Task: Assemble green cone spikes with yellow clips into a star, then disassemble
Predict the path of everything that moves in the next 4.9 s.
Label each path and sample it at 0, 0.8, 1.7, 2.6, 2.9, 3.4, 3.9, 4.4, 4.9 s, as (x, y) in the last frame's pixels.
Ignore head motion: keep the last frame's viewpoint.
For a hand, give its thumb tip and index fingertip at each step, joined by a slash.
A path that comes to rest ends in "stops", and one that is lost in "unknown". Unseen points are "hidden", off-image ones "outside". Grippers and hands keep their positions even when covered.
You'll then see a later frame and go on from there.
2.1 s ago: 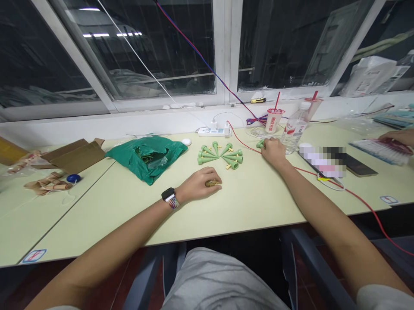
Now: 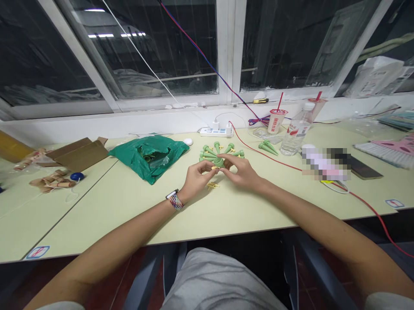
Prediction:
green cone spike: (220, 164) (220, 164) (221, 162) (262, 148) (262, 147) (266, 150) stops
green cone spike: (236, 159) (236, 159) (236, 159) (236, 159) (236, 159) (233, 158) (235, 160) (219, 168) (219, 163)
small yellow clip: hidden hidden hidden (237, 163) (237, 163) (237, 163) (231, 164) (223, 165) (213, 167)
left hand: (220, 169)/(216, 169) (219, 169)/(216, 170) (216, 167)/(214, 172) (217, 177)/(218, 179) (216, 178)/(217, 181) (211, 176)/(217, 179) (211, 175)/(218, 174) (216, 171)/(216, 170) (217, 167)/(213, 165)
right hand: (221, 169)/(216, 157) (220, 170)/(216, 160) (221, 165)/(215, 157) (265, 149)/(264, 148) (266, 149)/(265, 148) (243, 159)/(238, 158) (241, 161)/(233, 156) (219, 173)/(210, 167) (219, 170)/(213, 156)

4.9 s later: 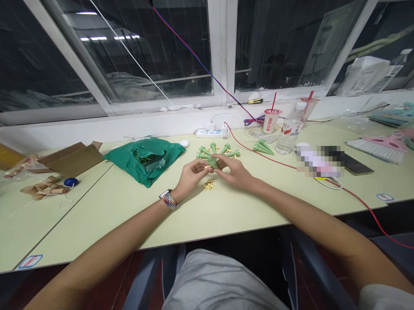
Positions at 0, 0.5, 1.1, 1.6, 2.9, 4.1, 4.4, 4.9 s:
green cone spike: (214, 164) (215, 167) (224, 156) (256, 147) (258, 149) stops
green cone spike: (234, 153) (234, 153) (234, 153) (234, 153) (234, 153) (229, 159) (216, 168) (213, 165)
small yellow clip: hidden hidden hidden (236, 158) (236, 158) (225, 160) (218, 163) (208, 168)
left hand: (213, 168)/(209, 167) (208, 168)/(208, 168) (210, 168)/(206, 168) (212, 171)/(210, 173) (211, 176)/(213, 178) (212, 172)/(213, 167) stops
right hand: (215, 171)/(209, 157) (212, 170)/(211, 157) (227, 160)/(218, 153) (259, 149)/(258, 148) (265, 152)/(262, 149) (228, 161)/(221, 154) (215, 174)/(210, 163) (216, 171)/(209, 160)

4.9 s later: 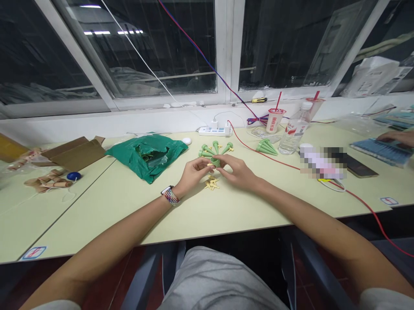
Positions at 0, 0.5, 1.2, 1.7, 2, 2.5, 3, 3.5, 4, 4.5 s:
green cone spike: (217, 163) (217, 162) (227, 154) (226, 168) (246, 146) (260, 148) (259, 147) (256, 147) (261, 148) (261, 148)
left hand: (216, 166)/(213, 165) (215, 166)/(212, 167) (213, 165)/(210, 167) (214, 168)/(213, 168) (212, 169)/(211, 172) (212, 174)/(213, 176) (212, 174)/(213, 176) (213, 173)/(214, 176) stops
right hand: (219, 169)/(212, 158) (220, 167)/(211, 159) (229, 160)/(217, 156) (220, 161)/(217, 152) (247, 150)/(245, 144) (263, 150)/(263, 150) (263, 149)/(261, 149) (262, 148)/(258, 148) (240, 152)/(235, 150) (234, 154)/(230, 153)

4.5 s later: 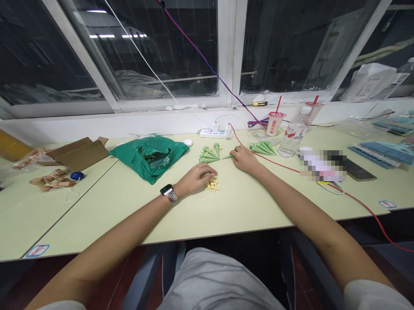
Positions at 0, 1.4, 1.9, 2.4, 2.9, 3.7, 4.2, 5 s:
green cone spike: (229, 157) (211, 157) (211, 160) (214, 164) (229, 151) (261, 148) (261, 148) (264, 149)
left hand: (216, 174)/(218, 176) (209, 163)/(209, 162) (209, 163)/(208, 167) (208, 164)/(209, 164) (207, 161)/(206, 166) (215, 173)/(216, 175) (215, 174)/(217, 176) (200, 157)/(201, 156)
right hand: (235, 156)/(231, 155) (212, 164)/(207, 149) (212, 165)/(204, 154) (209, 162)/(209, 154) (229, 155)/(225, 145) (265, 150)/(263, 149) (265, 149)/(264, 143) (211, 165)/(208, 164)

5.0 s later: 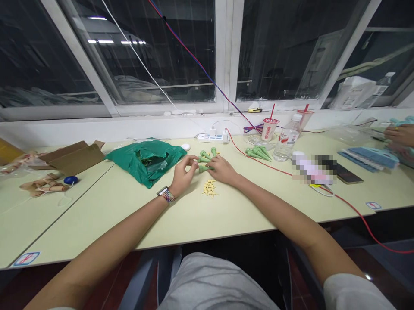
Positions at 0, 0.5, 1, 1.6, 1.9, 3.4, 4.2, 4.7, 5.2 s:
green cone spike: (203, 169) (204, 161) (204, 163) (205, 162) (207, 160) (260, 153) stops
left hand: (198, 161)/(199, 160) (204, 163)/(205, 164) (206, 164)/(202, 166) (205, 167)/(203, 170) (205, 164)/(201, 168) (213, 176)/(214, 178) (214, 177)/(216, 176) (212, 177)/(216, 177) (206, 167)/(208, 169)
right hand: (209, 169)/(205, 168) (205, 163)/(203, 161) (205, 166)/(204, 164) (208, 169)/(206, 167) (207, 166)/(205, 165) (269, 150)/(269, 151) (271, 157)/(268, 154) (237, 156)/(234, 154) (213, 167)/(206, 164)

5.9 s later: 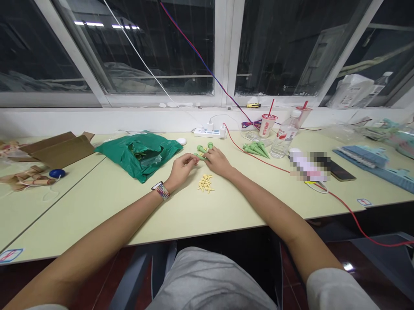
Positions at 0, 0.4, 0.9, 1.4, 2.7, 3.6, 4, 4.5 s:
green cone spike: (201, 158) (198, 155) (197, 154) (198, 152) (215, 141) (259, 151) stops
left hand: (196, 159)/(199, 160) (194, 154)/(193, 155) (199, 158)/(195, 158) (197, 158)/(194, 159) (205, 163)/(201, 165) (209, 171)/(208, 172) stops
right hand: (205, 159)/(202, 158) (202, 157)/(200, 156) (200, 159)/(198, 158) (201, 156)/(200, 154) (221, 145)/(219, 145) (268, 154)/(267, 153) (267, 155)/(266, 154) (264, 157)/(267, 152)

